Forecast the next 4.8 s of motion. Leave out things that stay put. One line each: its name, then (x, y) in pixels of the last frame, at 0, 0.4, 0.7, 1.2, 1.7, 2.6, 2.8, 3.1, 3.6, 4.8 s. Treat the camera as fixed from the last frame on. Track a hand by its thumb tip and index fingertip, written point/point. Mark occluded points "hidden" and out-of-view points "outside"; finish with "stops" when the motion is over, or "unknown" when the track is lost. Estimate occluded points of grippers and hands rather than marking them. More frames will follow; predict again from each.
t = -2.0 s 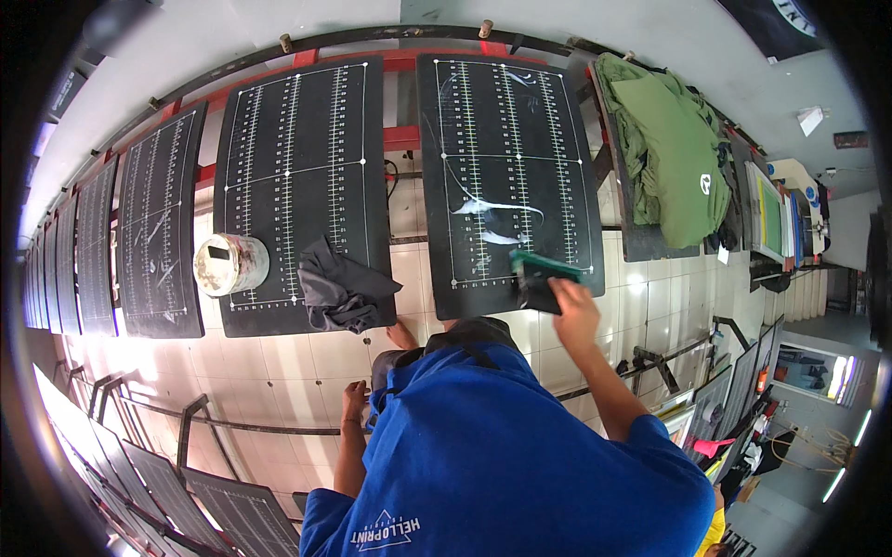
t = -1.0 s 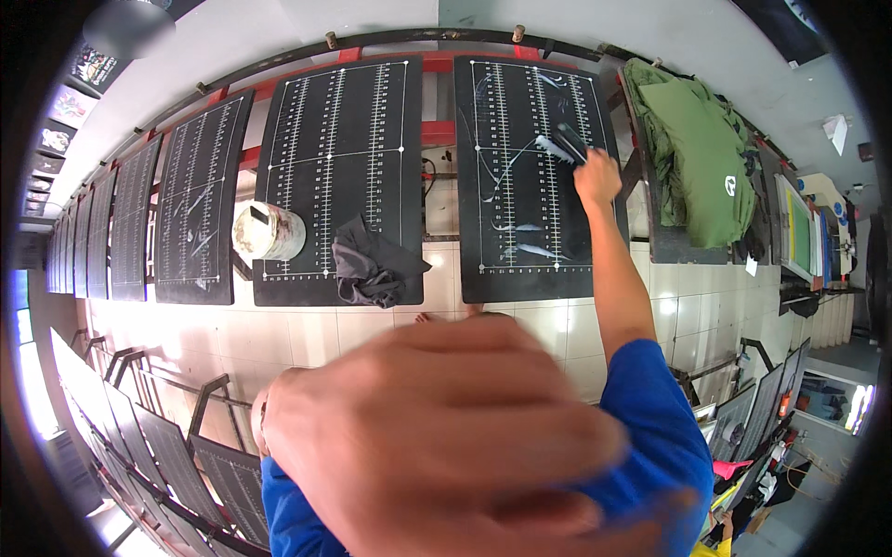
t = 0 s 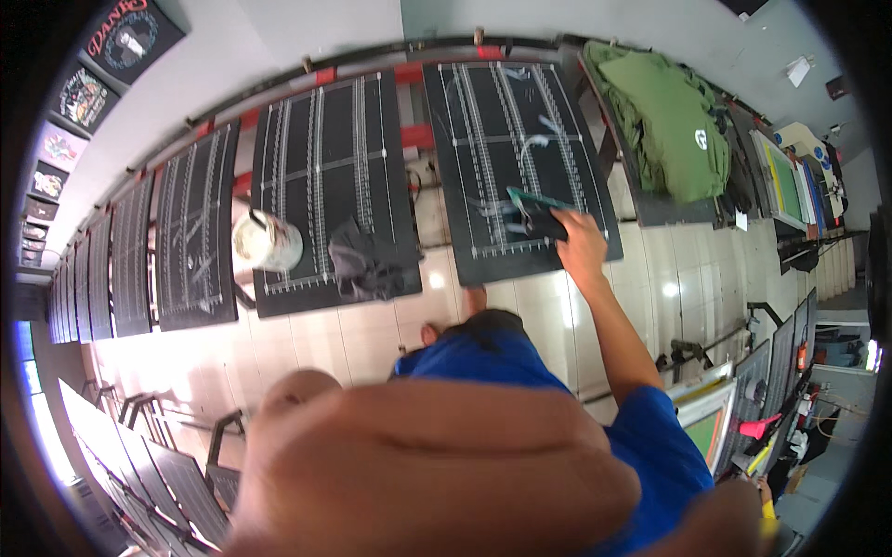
black squeegee with green blade: (539, 214) (536, 260) (515, 262) (503, 286) (493, 142) (495, 149) (453, 113) (482, 75) (505, 117) (535, 74)
left hand: (596, 484)/(613, 457) (357, 328)/(344, 293) (363, 341)/(356, 322) (356, 319)/(357, 311) (374, 368)/(377, 367) (406, 362)/(408, 364) (412, 381)/(411, 382) (405, 373)/(407, 374) (420, 372)/(421, 374) (402, 367)/(403, 369)
right hand: (559, 236)/(553, 206) (562, 273)/(546, 251) (542, 272)/(523, 251) (526, 302)/(508, 279) (515, 163)/(505, 141) (510, 161)/(503, 142) (458, 126)/(458, 113) (486, 81)/(490, 78) (524, 128)/(510, 111) (554, 79)/(542, 68)

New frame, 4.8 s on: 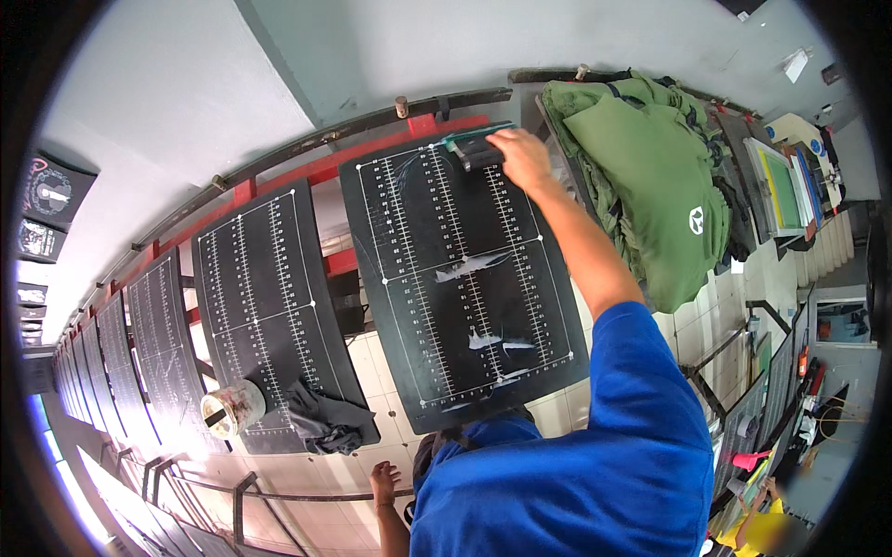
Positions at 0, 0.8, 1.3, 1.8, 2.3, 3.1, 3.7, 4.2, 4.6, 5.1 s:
black squeegee with green blade: (478, 149) (504, 354) (508, 208) (434, 254) (503, 202) (528, 299) (525, 356) (552, 356) (502, 387) (553, 328)
left hand: (386, 462)/(389, 461) (377, 449)/(381, 448) (373, 458)/(375, 456) (375, 455)/(378, 455) (381, 466)/(385, 466) (350, 463)/(351, 459) (357, 466)/(355, 460) (330, 463)/(333, 460) (309, 446)/(315, 443) (300, 438)/(303, 434)
right hand: (503, 152)/(487, 140) (519, 373)/(512, 348) (512, 231)/(517, 222) (461, 265)/(447, 242) (535, 216)/(518, 192) (556, 318)/(542, 294) (544, 379)/(543, 355) (555, 385)/(564, 365) (494, 414)/(510, 397) (534, 345)/(550, 341)

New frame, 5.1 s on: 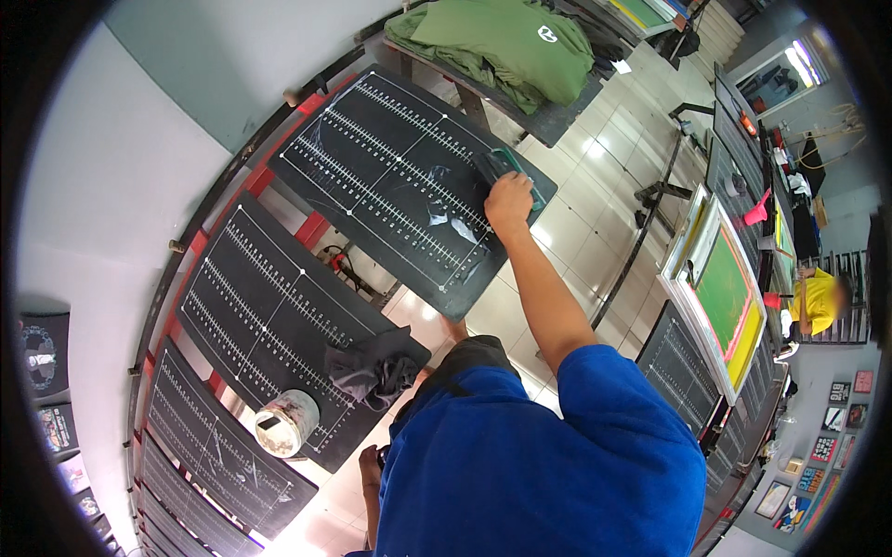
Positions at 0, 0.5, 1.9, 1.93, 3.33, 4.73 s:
black squeegee with green blade: (502, 171) (447, 172) (423, 283) (426, 280) (451, 278) (516, 227)
left hand: (375, 444)/(375, 440) (372, 437)/(375, 435) (375, 450)/(378, 448) (374, 447)/(378, 446) (474, 415)/(476, 412) (519, 405)/(520, 402)
right hand: (498, 194)/(508, 183) (473, 181)/(461, 166) (453, 292)/(451, 281) (450, 293)/(447, 282) (474, 267)/(448, 269) (536, 208)/(515, 224)

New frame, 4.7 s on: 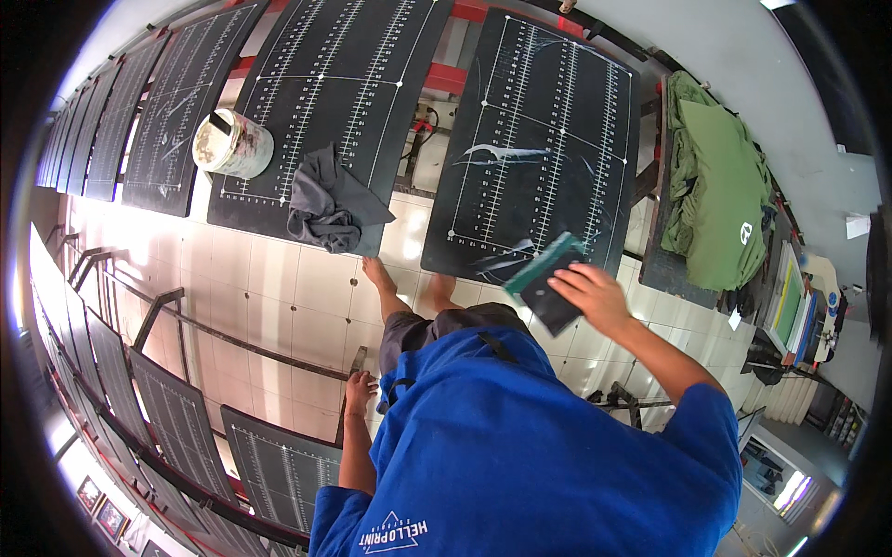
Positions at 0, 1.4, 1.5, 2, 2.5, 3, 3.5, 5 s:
black squeegee with green blade: (551, 283) (501, 95) (481, 155) (559, 93) (493, 211) (513, 50) (493, 70) (481, 232)
left hand: (367, 372)/(370, 371) (282, 312)/(286, 313) (282, 317)/(285, 317) (296, 298)/(299, 296) (334, 314)/(336, 317) (323, 314)/(326, 316) (324, 317)/(328, 319) (316, 296)/(319, 298)
right hand: (579, 294)/(554, 280) (520, 124)/(517, 90) (503, 192)/(497, 148) (573, 123)/(572, 95) (515, 242)/(508, 200) (529, 73)/(527, 48) (507, 95)/(505, 63) (509, 255)/(494, 226)

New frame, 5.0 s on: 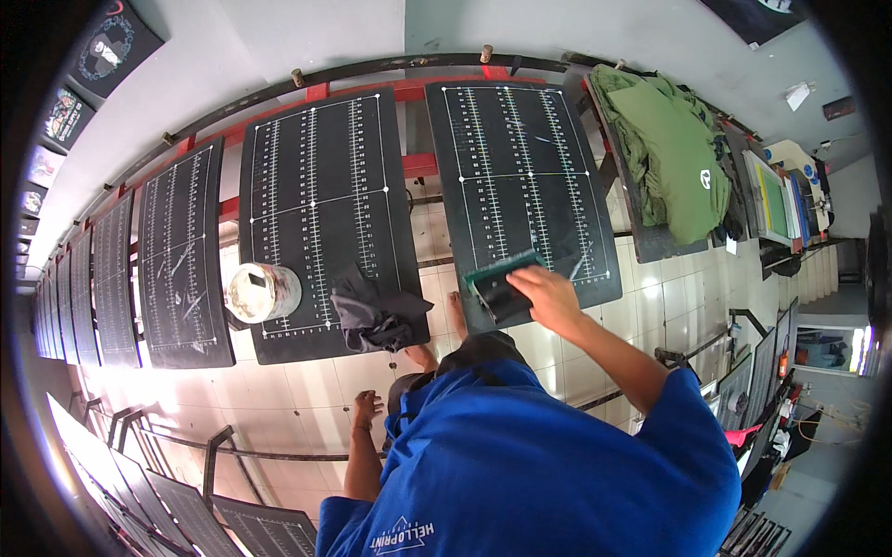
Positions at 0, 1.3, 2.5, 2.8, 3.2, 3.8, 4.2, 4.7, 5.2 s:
black squeegee with green blade: (505, 285) (423, 210) (534, 104) (531, 175) (536, 224) (334, 160) (377, 114) (580, 223) (468, 245)
left hand: (373, 388)/(375, 389) (366, 402)/(369, 401) (371, 419)/(373, 420) (374, 392)/(376, 394) (376, 371)/(377, 370) (409, 430)/(412, 428) (395, 423)/(399, 422) (349, 375)/(351, 376) (368, 374)/(370, 375)
right hand: (533, 293)/(513, 277) (458, 215)/(439, 196) (548, 110)/(536, 99) (558, 188)/(546, 174) (558, 228)/(552, 222) (347, 169)/(334, 154) (411, 121)/(400, 108) (595, 244)/(594, 223) (475, 278)/(490, 272)

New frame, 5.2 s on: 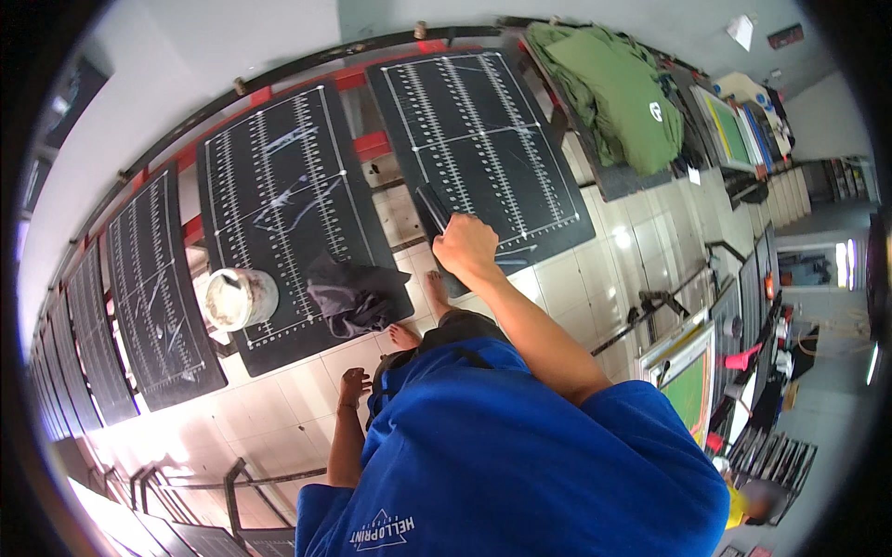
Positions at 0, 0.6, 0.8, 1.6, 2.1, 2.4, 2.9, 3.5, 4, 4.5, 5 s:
black squeegee with green blade: (435, 212) (375, 136) (271, 160) (314, 144) (449, 200) (472, 241) (513, 240) (552, 182) (447, 138) (342, 124) (321, 112)
left hand: (361, 368)/(364, 368) (374, 408)/(377, 406) (390, 407)/(393, 405) (380, 409)/(384, 407) (355, 385)/(359, 384) (361, 373)/(364, 370) (404, 385)/(397, 373) (778, 306)/(779, 283) (642, 376)/(628, 367) (394, 370)/(383, 367) (359, 369)/(348, 363)
right hand: (448, 242)/(461, 234) (394, 137)/(393, 137) (300, 155)/(301, 151) (346, 138)/(340, 130) (484, 204)/(461, 189) (507, 238)/(480, 232) (530, 225)/(515, 234) (564, 154)/(550, 161) (474, 132)/(458, 132) (364, 108)/(358, 102) (349, 94)/(333, 95)

